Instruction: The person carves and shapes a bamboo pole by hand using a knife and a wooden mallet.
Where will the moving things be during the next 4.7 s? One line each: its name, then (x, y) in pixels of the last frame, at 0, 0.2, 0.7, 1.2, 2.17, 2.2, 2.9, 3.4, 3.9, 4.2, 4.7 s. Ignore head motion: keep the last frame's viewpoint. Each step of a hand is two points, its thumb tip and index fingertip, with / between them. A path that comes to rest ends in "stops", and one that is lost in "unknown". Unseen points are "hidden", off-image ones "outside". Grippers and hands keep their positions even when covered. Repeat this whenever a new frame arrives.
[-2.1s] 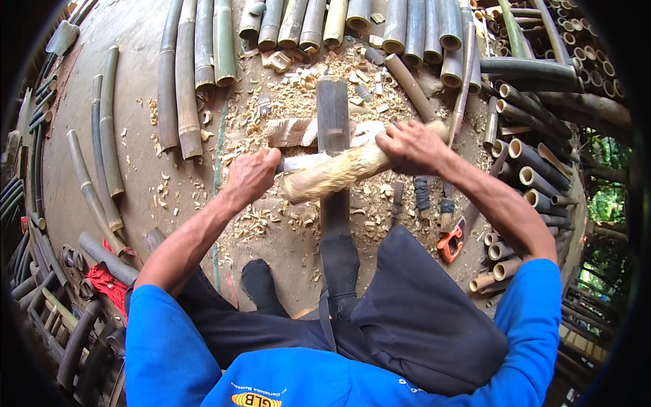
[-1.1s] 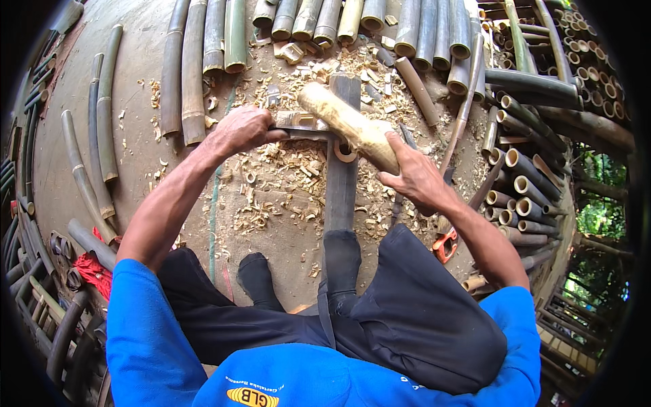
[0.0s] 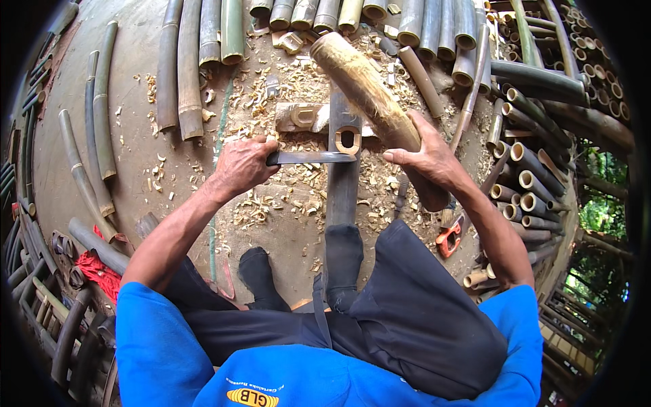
wooden log mallet: (384, 117) (348, 141) (360, 161) (354, 186) (372, 135) (367, 141) (411, 126) (438, 147) (423, 170) (436, 159) (379, 162)
long straight knife with black handle: (295, 158) (286, 157) (294, 149) (295, 149) (291, 126) (291, 129) (318, 137) (316, 127) (321, 129) (318, 156) (310, 153)
left hand: (275, 168)/(270, 153) (270, 159)/(265, 154) (268, 147)/(266, 147) (265, 143)/(268, 143) (285, 134)/(259, 133) (285, 134)/(259, 133) (310, 147)/(285, 147) (309, 133)/(282, 128) (315, 136)/(289, 137) (302, 153)/(292, 144) (284, 150)/(282, 151)
right hand: (390, 157)/(400, 117) (382, 177)/(380, 128) (383, 159)/(375, 140) (369, 173)/(363, 154) (382, 169)/(390, 135) (382, 173)/(386, 140) (412, 160)/(418, 129) (432, 182)/(443, 154) (415, 204)/(426, 178) (434, 191)/(439, 164) (404, 166)/(398, 149)

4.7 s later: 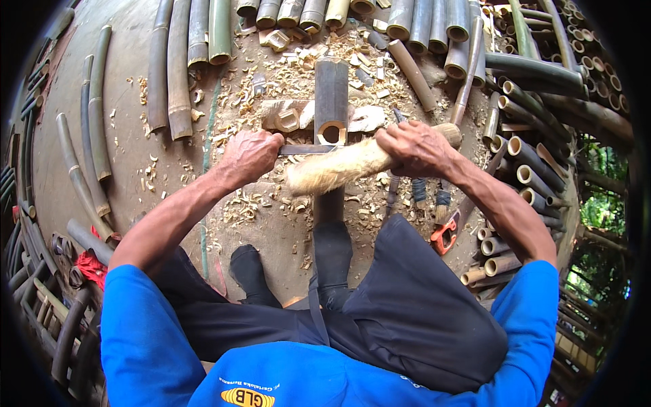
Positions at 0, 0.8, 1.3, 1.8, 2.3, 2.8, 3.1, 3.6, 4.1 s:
wooden log mallet: (368, 158) (368, 155) (379, 137) (432, 118) (408, 165) (385, 192) (373, 194) stops
long straight knife with black handle: (295, 150) (290, 149) (291, 141) (302, 125) (299, 126) (229, 107) (216, 119) (220, 126) (220, 126)
left hand: (270, 148)/(268, 148) (271, 144)/(266, 147) (271, 137)/(263, 137) (298, 132)/(276, 131) (294, 133)/(278, 133) (221, 132)/(212, 118) (220, 141)/(203, 131) (280, 138)/(270, 142) (262, 187)/(261, 188)
right hand: (392, 161)/(386, 143) (396, 155)/(391, 137) (403, 137)/(397, 120) (424, 153)/(439, 125) (413, 196)/(421, 170) (379, 220)/(387, 210) (355, 162)/(363, 158) (332, 166)/(341, 156) (445, 118)/(450, 116)

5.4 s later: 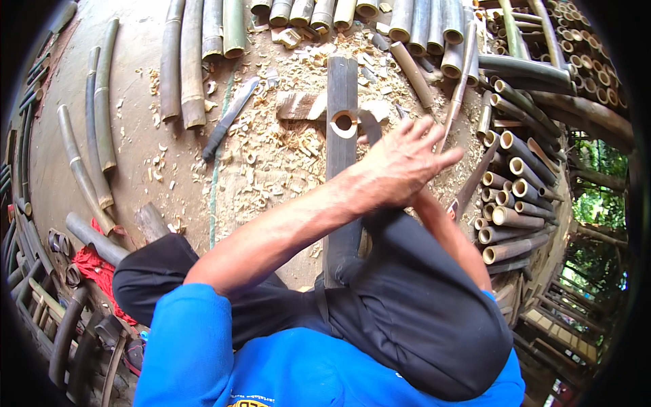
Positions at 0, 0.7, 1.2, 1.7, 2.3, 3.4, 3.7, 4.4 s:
curved carving knife with wrapped handle: (372, 130) (363, 131) (355, 132) (353, 141) (321, 165) (317, 145) (351, 174) (317, 135)
left hand: (412, 178)/(456, 150) (395, 130)/(414, 93) (397, 143)/(392, 86) (353, 190)/(340, 131) (285, 199)/(281, 180) (267, 150)/(272, 139) (348, 222)/(326, 210) (281, 162)/(270, 148)
right hand: (377, 147)/(374, 139) (384, 135)/(380, 125) (391, 135)/(386, 125) (356, 142)/(337, 148) (337, 148)/(321, 159) (334, 143)/(313, 147) (347, 150)/(342, 163) (335, 125)/(325, 125)

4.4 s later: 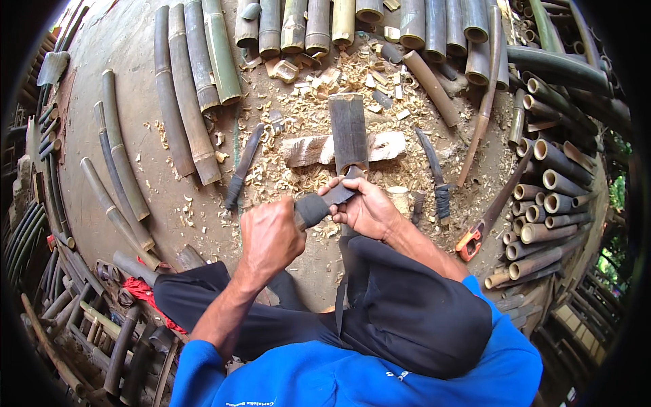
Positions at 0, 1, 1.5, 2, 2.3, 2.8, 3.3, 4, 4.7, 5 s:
curved carving knife with wrapped handle: (325, 200) (327, 184) (324, 186) (319, 193) (331, 216) (314, 195) (336, 224) (350, 229) (316, 205) (356, 185)
left hand: (295, 228)/(282, 216) (288, 184)/(288, 184) (283, 194)/(282, 186) (289, 215)/(279, 204) (291, 235)/(291, 225) (274, 217)/(271, 198) (301, 254)/(295, 240) (357, 266)/(348, 250) (304, 237)/(297, 218) (322, 185)/(321, 186)
right hand: (346, 180)/(334, 184) (345, 175)/(337, 173) (344, 175)/(334, 173) (339, 175)/(328, 181) (350, 192)/(337, 200) (340, 186)/(328, 192) (352, 206)/(336, 216) (349, 206)/(347, 219) (322, 186)/(316, 195) (352, 170)/(337, 170)

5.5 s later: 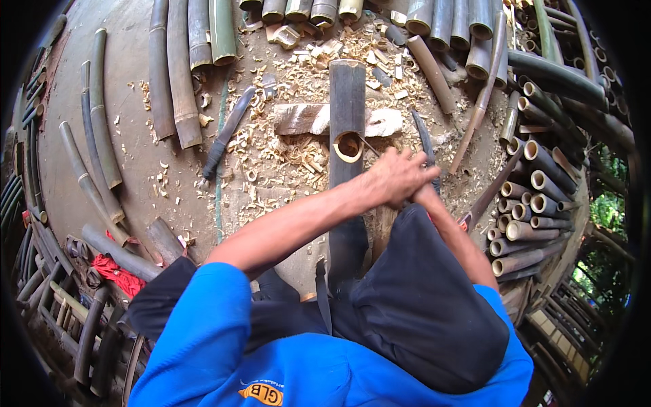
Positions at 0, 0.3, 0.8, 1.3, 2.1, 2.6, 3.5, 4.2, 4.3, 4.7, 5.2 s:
curved carving knife with wrapped handle: (374, 151) (358, 143) (370, 142) (355, 144) (370, 166) (366, 160) (358, 156) (351, 199) (322, 213) (299, 154) (346, 199)
left hand: (401, 188)/(435, 172) (405, 144)/(425, 101) (408, 167)/(436, 145) (398, 134)/(390, 77) (413, 173)/(420, 113) (410, 167)/(417, 107) (380, 204)/(406, 178) (328, 237)/(323, 177) (298, 242)/(296, 199) (257, 160)/(261, 152) (327, 234)/(318, 218)
right hand: (385, 185)/(386, 169) (393, 137)/(390, 121) (401, 151)/(404, 145) (393, 125)/(382, 110) (404, 174)/(395, 158) (400, 170)/(389, 152) (374, 202)/(372, 177) (360, 179)/(347, 182) (344, 185)/(332, 192) (325, 153)/(304, 158) (350, 179)/(341, 193)

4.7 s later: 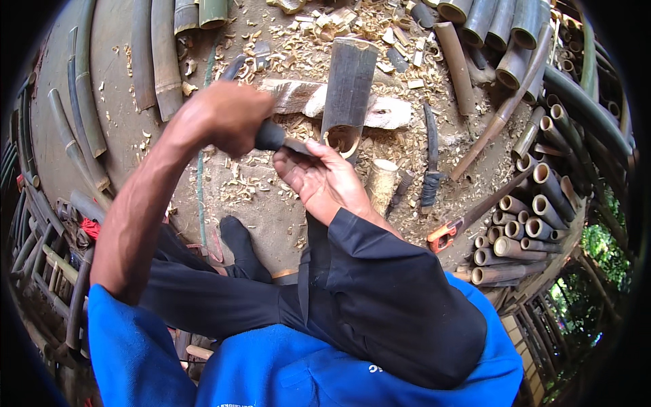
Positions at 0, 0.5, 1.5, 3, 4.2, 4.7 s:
curved carving knife with wrapped handle: (285, 141) (333, 193) (289, 165) (367, 136) (361, 155) (351, 151)
left hand: (237, 145)/(243, 135) (308, 226)/(301, 207) (257, 192)/(255, 177) (409, 175)/(454, 164) (415, 152)/(418, 84) (387, 205)/(426, 170)
right hand: (315, 142)/(290, 146) (340, 174)/(328, 186) (308, 148)/(290, 156) (404, 160)/(407, 150) (404, 141)/(395, 120) (383, 188)/(379, 167)

